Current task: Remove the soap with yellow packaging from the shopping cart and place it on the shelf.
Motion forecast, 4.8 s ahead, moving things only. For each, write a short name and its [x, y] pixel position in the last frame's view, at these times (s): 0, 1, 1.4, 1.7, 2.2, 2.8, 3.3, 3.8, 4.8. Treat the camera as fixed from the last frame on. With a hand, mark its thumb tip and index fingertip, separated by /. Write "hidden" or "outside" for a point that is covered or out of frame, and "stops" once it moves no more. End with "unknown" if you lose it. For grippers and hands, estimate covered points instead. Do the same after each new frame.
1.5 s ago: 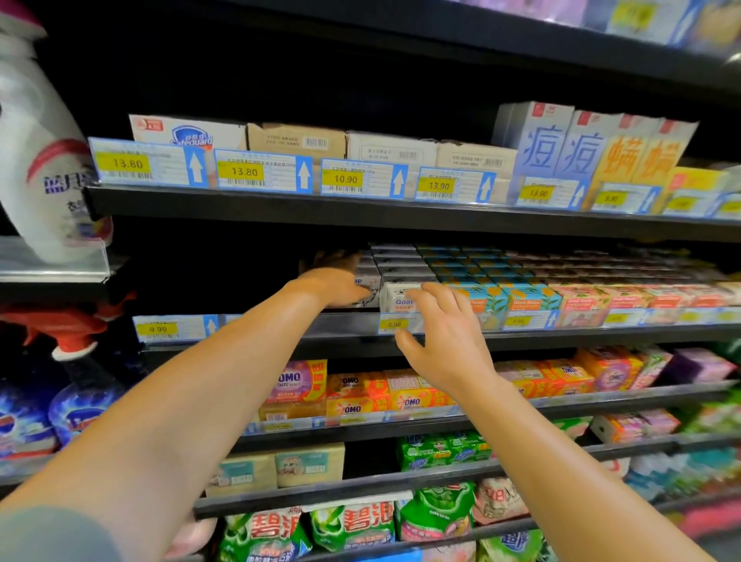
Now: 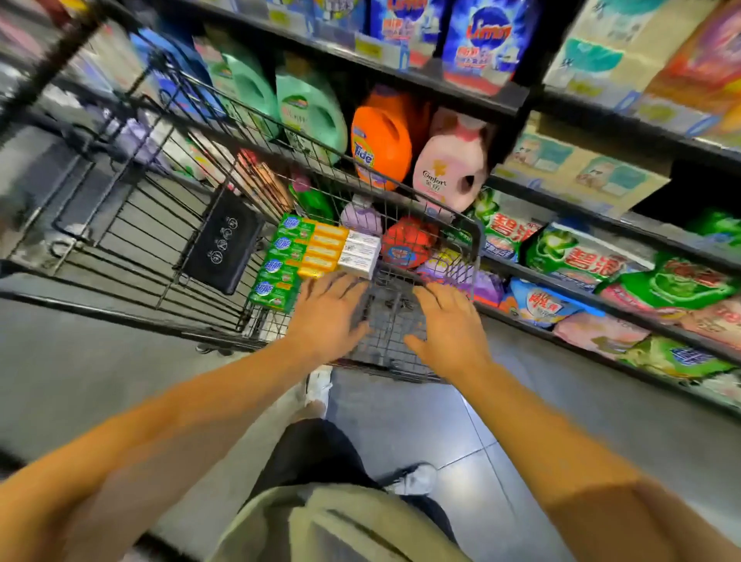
white Goat Soap box: [355, 264] [355, 264] [355, 272] [355, 274] [325, 265] [325, 244] [383, 168] [637, 139] outside
white Goat Soap box: [360, 251] [360, 251] [360, 251] [360, 251] [358, 252] [372, 253] [454, 182] outside outside
left hand: [369, 320]/[364, 277] [325, 275]/[321, 261] [331, 271]/[326, 265] [338, 267]/[335, 254] [319, 266]/[319, 257] [318, 248]/[319, 233] [371, 175]/[377, 147] [627, 164]/[651, 92] outside
right hand: [406, 332]/[419, 283] [354, 282]/[365, 259] [363, 281]/[369, 268] [363, 276]/[365, 271] [358, 266]/[369, 249] [376, 262]/[383, 252] [453, 197]/[469, 185] outside outside

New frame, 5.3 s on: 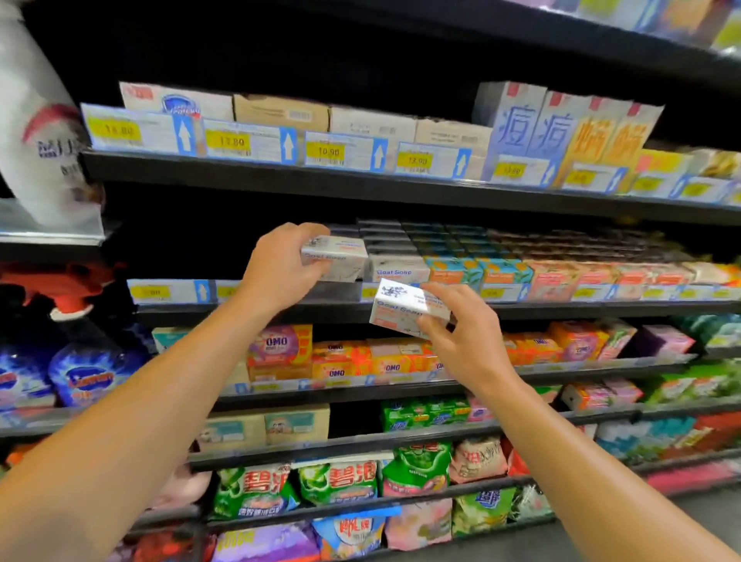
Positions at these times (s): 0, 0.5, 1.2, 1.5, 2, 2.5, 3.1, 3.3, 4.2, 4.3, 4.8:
white Goat Soap box: [336, 257] [331, 272] [343, 270] [343, 269] [344, 264] [343, 260] hidden hidden hidden hidden hidden
white Goat Soap box: [409, 308] [407, 296] [407, 291] [415, 292] [416, 294] [408, 296] [376, 278] [348, 252] [341, 272] stops
left hand: [325, 260]/[325, 228] [322, 267]/[323, 241] [333, 262]/[334, 244] [333, 261]/[335, 244] [333, 254]/[333, 238] [333, 250]/[332, 233] [369, 286]/[371, 254] [337, 252]/[332, 223] [331, 261]/[328, 242] [335, 269]/[328, 241] [288, 490]/[276, 430]
right hand: [421, 314]/[424, 279] [420, 298]/[423, 267] [420, 295]/[421, 263] [429, 297]/[427, 263] [431, 299]/[429, 265] [420, 301]/[421, 269] [390, 282]/[391, 248] [385, 285]/[405, 239] [378, 303]/[397, 264] [373, 315]/[391, 273] [319, 508]/[340, 433]

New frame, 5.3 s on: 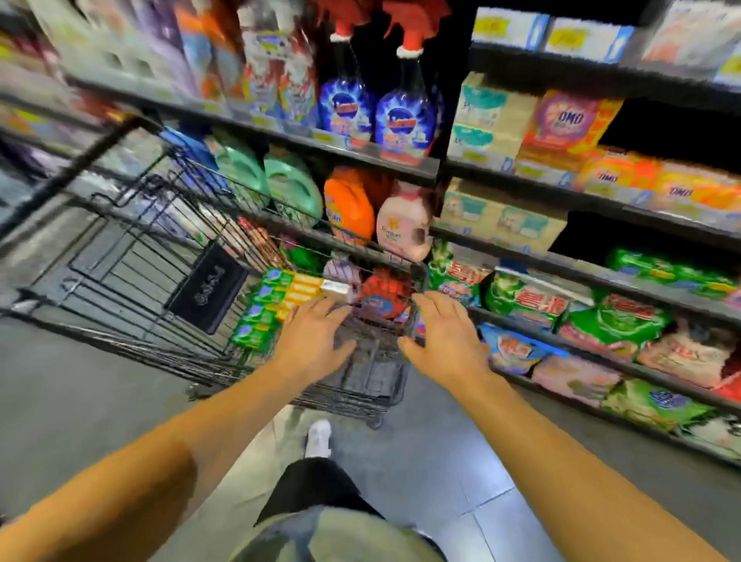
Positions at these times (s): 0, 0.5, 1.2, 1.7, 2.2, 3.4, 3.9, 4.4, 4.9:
white Goat Soap box: [336, 289] [336, 289] [336, 289] [336, 300] [337, 318] [657, 224] outside outside [707, 25]
yellow soap box: [289, 314] [289, 314] [289, 314] [295, 320] [296, 320] [531, 193] [628, 25] outside outside
left hand: [355, 339]/[348, 305] [273, 312]/[271, 298] [292, 321]/[293, 311] [289, 331]/[292, 316] [298, 322]/[295, 323] [529, 177]/[540, 159] [611, 16]/outside outside outside
right hand: [400, 338]/[417, 295] [312, 297]/[330, 275] [326, 301]/[335, 285] [331, 303]/[343, 299] [337, 322]/[346, 324] [677, 233]/[695, 191] outside outside [734, 10]/outside

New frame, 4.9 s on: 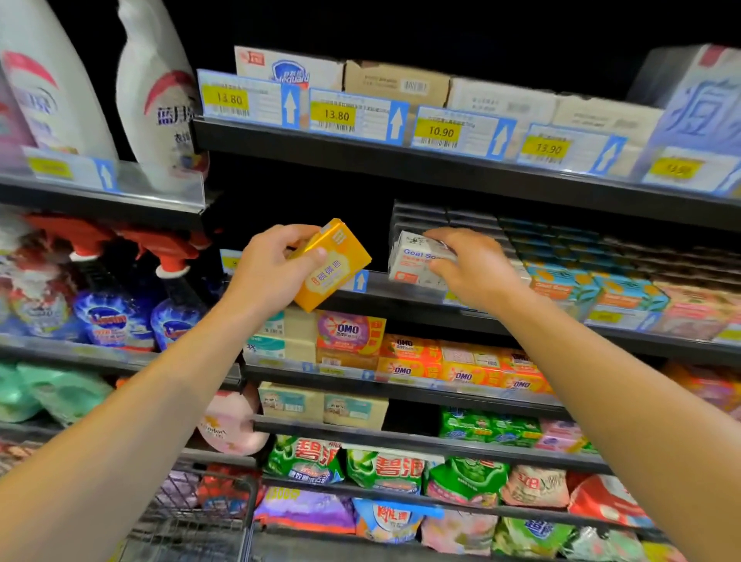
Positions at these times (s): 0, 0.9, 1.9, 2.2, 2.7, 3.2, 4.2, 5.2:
yellow soap box: [330, 264] [356, 224] [375, 235] [366, 236] stops
left hand: [319, 244]/[318, 221] [347, 217]/[349, 188] [366, 234]/[377, 207] [384, 253]/[381, 219] [320, 546]/[306, 477] outside outside outside
right hand: [430, 258]/[426, 227] [411, 291]/[424, 243] [408, 294]/[426, 251] [421, 323]/[444, 267] outside/[376, 480] outside outside outside/[88, 553]

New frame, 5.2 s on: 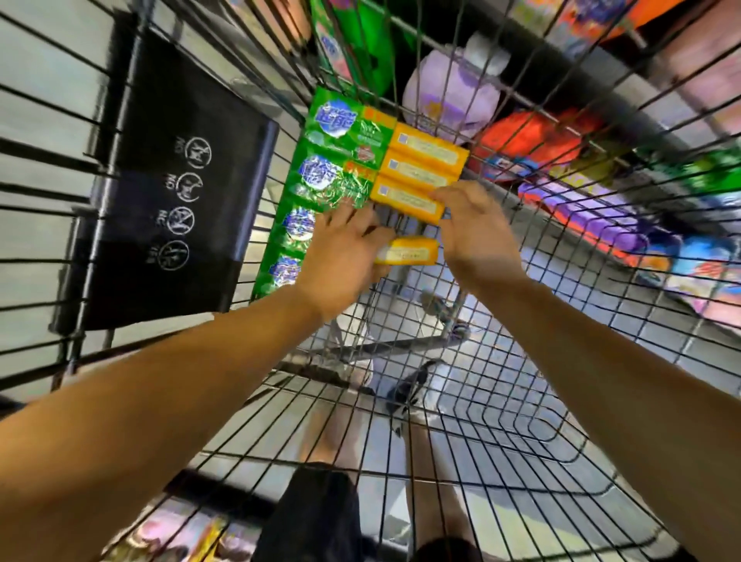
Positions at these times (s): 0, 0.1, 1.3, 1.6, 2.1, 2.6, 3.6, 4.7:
yellow soap box: [404, 251] [400, 273] outside hidden hidden hidden hidden hidden
yellow soap box: [409, 200] [407, 199] outside hidden hidden hidden hidden hidden
left hand: [375, 274]/[382, 236] [370, 289]/[381, 252] outside unknown
right hand: [449, 219]/[436, 191] [443, 220]/[430, 185] outside unknown

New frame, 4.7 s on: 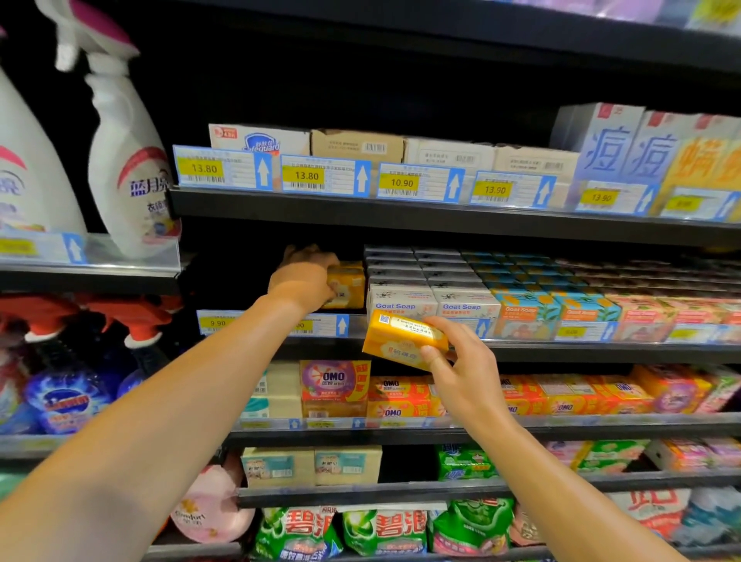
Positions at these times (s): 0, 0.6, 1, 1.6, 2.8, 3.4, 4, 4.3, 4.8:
yellow soap box: [405, 340] [396, 342] [375, 331] [325, 294] [336, 295] [336, 295] hidden hidden hidden
left hand: [334, 286]/[334, 259] [346, 287]/[343, 248] [363, 325]/[366, 292] [310, 285]/[311, 260] [331, 329]/[328, 297] outside outside outside outside
right hand: [426, 344]/[423, 313] [417, 346]/[414, 314] [394, 329]/[389, 297] [380, 333]/[393, 288] [381, 362]/[400, 315] outside outside outside outside

